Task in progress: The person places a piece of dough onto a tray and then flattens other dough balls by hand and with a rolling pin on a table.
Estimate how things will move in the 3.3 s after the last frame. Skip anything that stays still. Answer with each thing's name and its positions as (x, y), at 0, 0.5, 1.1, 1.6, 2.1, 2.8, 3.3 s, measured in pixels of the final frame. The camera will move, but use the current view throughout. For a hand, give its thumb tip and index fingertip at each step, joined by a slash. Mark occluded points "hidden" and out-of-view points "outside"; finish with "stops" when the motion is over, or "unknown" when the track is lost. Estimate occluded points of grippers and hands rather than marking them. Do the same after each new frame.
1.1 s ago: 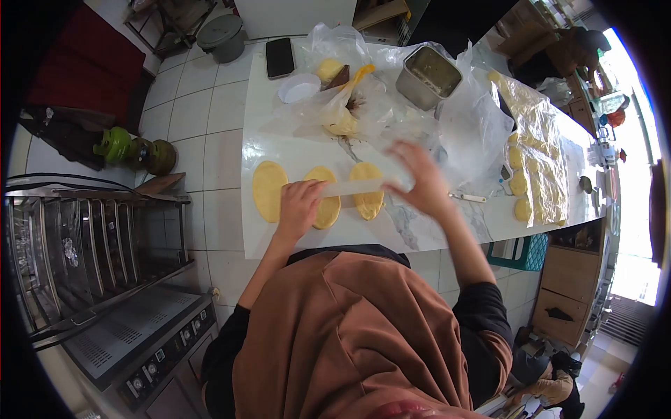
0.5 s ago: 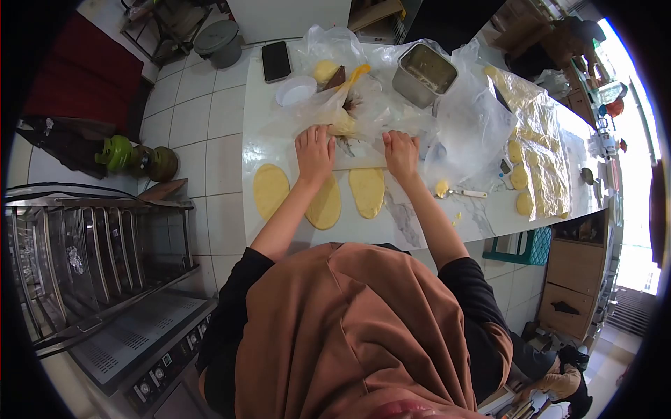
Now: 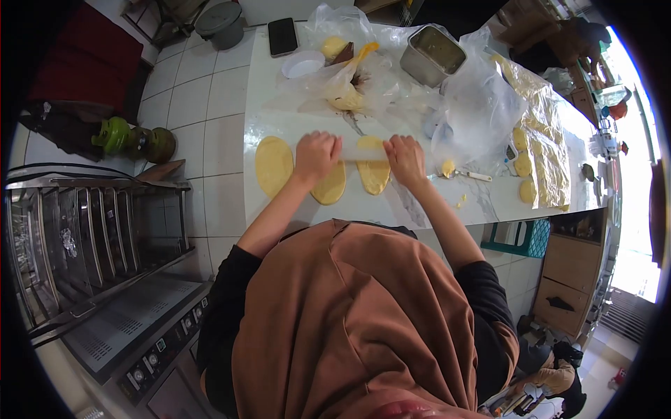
white rolling pin: (362, 154) (364, 181) (404, 184) (425, 168) stops
left hand: (340, 143)/(332, 150) (344, 162)/(337, 139) (347, 156)/(338, 133) (374, 177)/(361, 151) (372, 171)/(364, 145) (345, 172)/(333, 147) (301, 159)/(283, 142)
right hand: (384, 146)/(392, 147) (380, 166)/(392, 142) (414, 215)/(424, 203) (399, 183)/(421, 166) (381, 167)/(398, 144) (411, 249)/(424, 232) (415, 333)/(420, 324)

